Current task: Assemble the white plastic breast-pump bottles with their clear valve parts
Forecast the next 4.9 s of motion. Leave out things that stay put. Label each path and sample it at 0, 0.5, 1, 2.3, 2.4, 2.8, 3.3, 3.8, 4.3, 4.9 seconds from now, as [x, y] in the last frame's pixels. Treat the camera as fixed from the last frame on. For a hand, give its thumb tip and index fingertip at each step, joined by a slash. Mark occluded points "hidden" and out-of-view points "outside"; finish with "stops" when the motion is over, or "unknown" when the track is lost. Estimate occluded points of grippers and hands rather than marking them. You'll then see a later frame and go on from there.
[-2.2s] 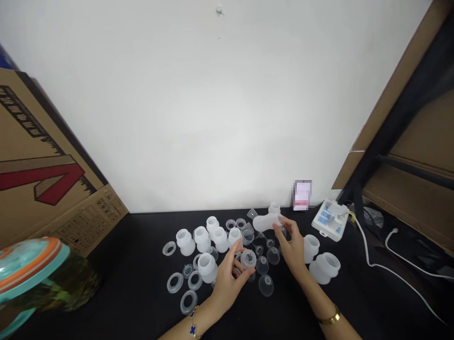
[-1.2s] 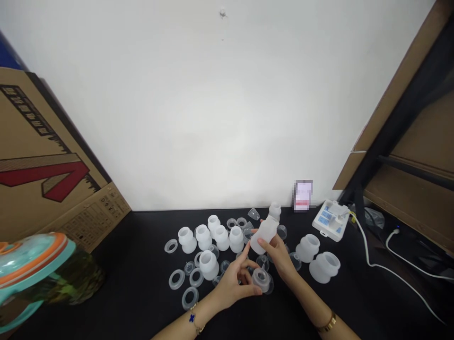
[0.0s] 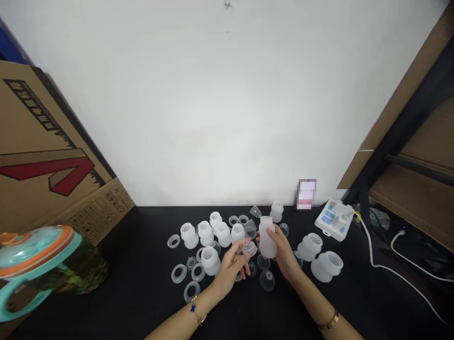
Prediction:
white translucent plastic bottle: [267, 237] [267, 238] [265, 238] [266, 239] [266, 239] [265, 240] [265, 241] [263, 244] [261, 248] [258, 252]
clear valve with ring collar: [249, 248] [250, 249] [250, 248] [248, 247] [248, 247] [248, 246] [248, 247] [246, 244] [239, 241] [239, 241]
left hand: [248, 253]/[252, 241] [249, 251]/[250, 243] [250, 252]/[250, 243] [247, 250]/[249, 242] [247, 250]/[248, 241] [249, 251]/[248, 241] [248, 251]/[246, 242] [244, 248]/[243, 238] [238, 244]/[235, 236] [238, 244]/[235, 235]
right hand: [267, 227]/[264, 226] [270, 225]/[261, 226] [266, 228]/[260, 226] [269, 225]/[259, 227] [269, 225]/[259, 227] [264, 228]/[259, 227] [265, 228]/[259, 228] [261, 232]/[257, 229] [257, 239]/[254, 233] [250, 250]/[248, 239]

